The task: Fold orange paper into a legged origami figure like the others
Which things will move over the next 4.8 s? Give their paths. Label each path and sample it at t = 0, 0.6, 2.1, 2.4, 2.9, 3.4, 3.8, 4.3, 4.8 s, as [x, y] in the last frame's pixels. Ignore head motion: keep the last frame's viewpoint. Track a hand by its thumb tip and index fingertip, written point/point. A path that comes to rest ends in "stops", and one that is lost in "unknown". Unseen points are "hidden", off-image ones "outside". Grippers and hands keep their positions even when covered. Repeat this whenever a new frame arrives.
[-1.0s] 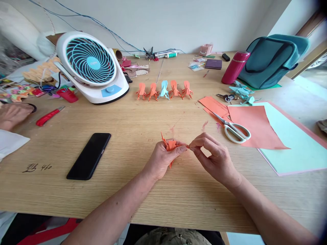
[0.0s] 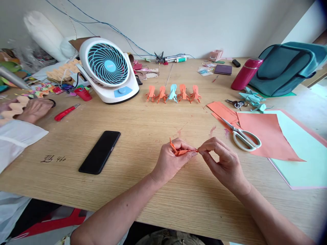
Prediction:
left hand: [201, 152]/[196, 153] [201, 153]/[196, 152] [197, 152]/[195, 152] [194, 152]/[196, 153] [194, 153]/[195, 153] [195, 153]/[195, 153] [195, 154]/[195, 154] [195, 154]/[196, 155] [192, 155]/[196, 156]

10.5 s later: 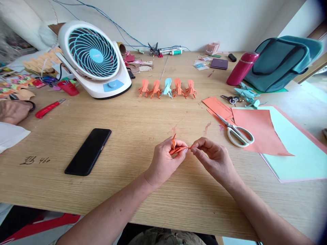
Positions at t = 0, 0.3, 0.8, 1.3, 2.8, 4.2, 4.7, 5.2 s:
orange origami figure: [177, 149] [178, 150] [177, 150] [178, 148] [184, 149] [182, 149] [181, 148] [179, 146]
left hand: [183, 148]/[187, 150] [184, 149]/[187, 151] [189, 150]/[188, 152] [193, 150]/[189, 150] [191, 146]/[194, 155] [190, 146]/[190, 143] [190, 146]/[188, 151] [189, 146]/[188, 146]

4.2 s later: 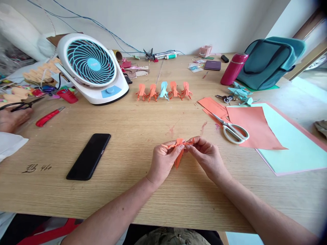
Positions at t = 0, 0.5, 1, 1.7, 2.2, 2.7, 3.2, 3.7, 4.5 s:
left hand: [186, 145]/[187, 142] [186, 146]/[185, 150] [185, 145]/[185, 145] [185, 146]/[185, 147] [185, 146]/[184, 148] stops

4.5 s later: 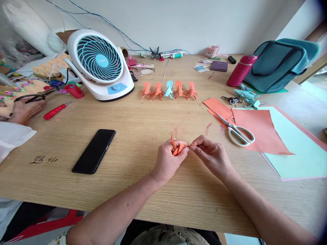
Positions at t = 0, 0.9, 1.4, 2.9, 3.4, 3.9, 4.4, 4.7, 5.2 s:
orange origami figure: [179, 148] [179, 147] [179, 148] [188, 142] [188, 143] [188, 144] stops
left hand: [186, 148]/[188, 149] [187, 146]/[188, 149] [189, 147]/[189, 149] [188, 142]/[187, 144] [190, 144]/[185, 145] stops
right hand: [190, 148]/[191, 150] [191, 146]/[192, 148] [193, 146]/[193, 148] [198, 140]/[199, 143] [190, 145]/[191, 146] stops

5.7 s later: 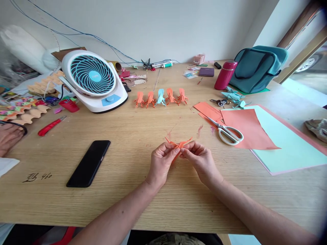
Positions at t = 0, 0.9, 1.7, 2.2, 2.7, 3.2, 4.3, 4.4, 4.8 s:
left hand: [181, 148]/[177, 149] [182, 149]/[183, 150] [181, 149]/[177, 155] [183, 151]/[178, 158] [180, 151]/[178, 158] [183, 152]/[182, 158] stops
right hand: [180, 149]/[183, 151] [182, 148]/[181, 148] [182, 148]/[182, 150] [189, 141]/[187, 143] [187, 142]/[185, 145] [187, 143]/[186, 147] [188, 143]/[179, 138] stops

